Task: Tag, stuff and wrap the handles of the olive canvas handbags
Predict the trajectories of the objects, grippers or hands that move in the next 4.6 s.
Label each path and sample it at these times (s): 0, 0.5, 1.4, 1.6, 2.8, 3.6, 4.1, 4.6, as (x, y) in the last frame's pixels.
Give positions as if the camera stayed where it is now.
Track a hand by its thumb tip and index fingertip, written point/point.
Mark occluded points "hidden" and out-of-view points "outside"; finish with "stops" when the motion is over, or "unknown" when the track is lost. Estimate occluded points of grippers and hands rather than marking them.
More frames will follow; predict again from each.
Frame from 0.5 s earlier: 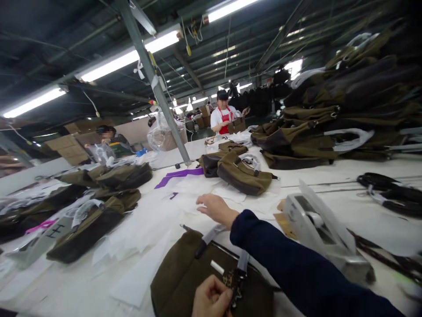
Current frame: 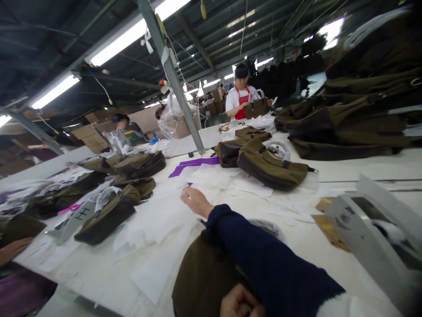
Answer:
brown knotted cord charm: hidden hidden (262, 310) (257, 297) outside outside outside hidden
white wrapping sheet: (170, 211) outside outside outside outside outside outside outside
right hand: (182, 197)/(184, 197) outside outside (294, 307)/(292, 295) (275, 295)/(272, 297) (275, 304)/(271, 300) outside (264, 314)/(268, 309)

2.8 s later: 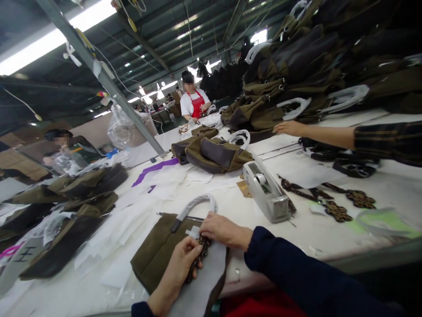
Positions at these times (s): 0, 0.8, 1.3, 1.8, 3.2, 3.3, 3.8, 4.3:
white wrapping sheet: (201, 280) (198, 283) (197, 284) (189, 275) (173, 276) (173, 276) (173, 277) (179, 274)
left hand: (204, 244)/(198, 251) (201, 249)/(207, 243) (201, 251)/(207, 243) (196, 250)/(201, 249) (203, 261)/(206, 247) (203, 262)/(207, 248) (197, 245)/(201, 241) (200, 246)/(204, 247)
right hand: (203, 236)/(203, 238) (205, 242)/(204, 241) (220, 272)/(212, 259) (196, 249)/(201, 247) (198, 241)/(201, 244) (201, 242)/(203, 245) (203, 242)/(203, 245) (210, 260)/(204, 251)

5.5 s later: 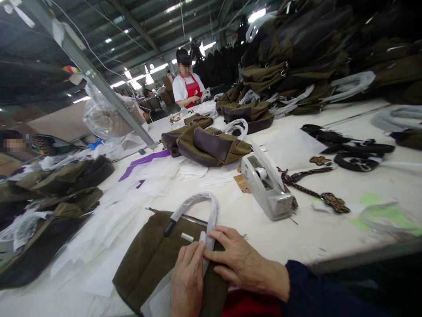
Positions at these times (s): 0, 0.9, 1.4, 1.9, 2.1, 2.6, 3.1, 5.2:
white wrapping sheet: (175, 284) (177, 287) (181, 279) (187, 265) (178, 280) (174, 284) (173, 282) (176, 278)
left hand: (199, 258)/(205, 244) (199, 270)/(203, 260) (199, 268)/(202, 253) (198, 264)/(203, 254) (199, 266)/(203, 255) (198, 261)/(198, 247) (195, 262)/(199, 251) (195, 273)/(204, 254)
right hand: (217, 268)/(204, 256) (211, 250)/(202, 244) (254, 223)/(244, 213) (279, 191)/(278, 193) (223, 238)/(222, 238) (206, 240)/(209, 242) (205, 240)/(208, 241) (283, 222)/(286, 221)

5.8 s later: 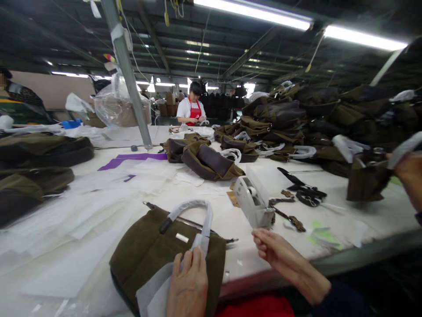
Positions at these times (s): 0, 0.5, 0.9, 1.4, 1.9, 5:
white wrapping sheet: (168, 284) (165, 284) (165, 284) (166, 283) (165, 283) (188, 294)
left hand: (194, 267)/(201, 248) (194, 265)/(201, 249) (193, 266)/(200, 249) (192, 264)/(197, 249) (193, 261)/(195, 246) (183, 301)/outside
right hand: (251, 230)/(253, 235) (201, 244)/(203, 246) (199, 245)/(204, 248) (200, 245)/(205, 248) (201, 249)/(210, 250) (194, 273)/(192, 269)

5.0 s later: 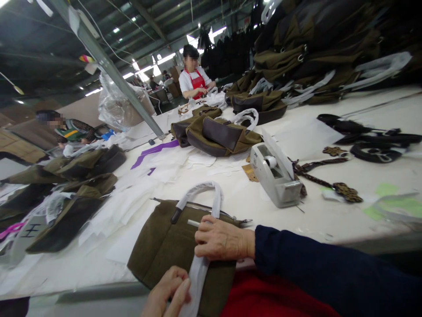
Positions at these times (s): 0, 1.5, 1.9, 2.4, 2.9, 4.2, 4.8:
left hand: (191, 282)/(186, 304) (190, 291)/(195, 275) (182, 300)/(192, 277) (190, 304)/(199, 281) (194, 295)/(197, 290) unknown
right hand: (204, 256)/(201, 253) (195, 281)/(195, 277) (195, 278)/(195, 275) (197, 269)/(197, 273) (195, 273)/(198, 272) (297, 180)/(295, 181) (305, 190)/(307, 196)

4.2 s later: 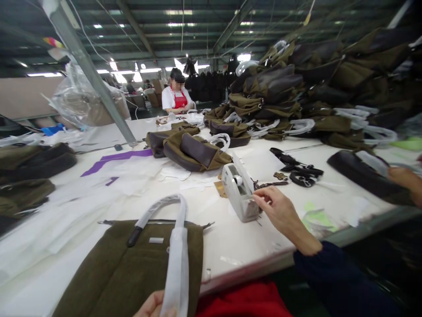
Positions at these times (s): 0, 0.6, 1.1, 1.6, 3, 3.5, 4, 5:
olive canvas handbag: (138, 271) (138, 271) (138, 271) (138, 271) (138, 271) (140, 282) (142, 281) (147, 275)
white wrapping sheet: hidden hidden (174, 291) (171, 297) (177, 286) (174, 290) (179, 286) (179, 276)
right hand: (256, 196)/(255, 198) (262, 205)/(263, 210) (230, 241)/(231, 250) (172, 290)/(187, 296) (193, 288)/(176, 284) (171, 248)/(166, 253) (188, 229)/(184, 230) (183, 227)/(187, 227)

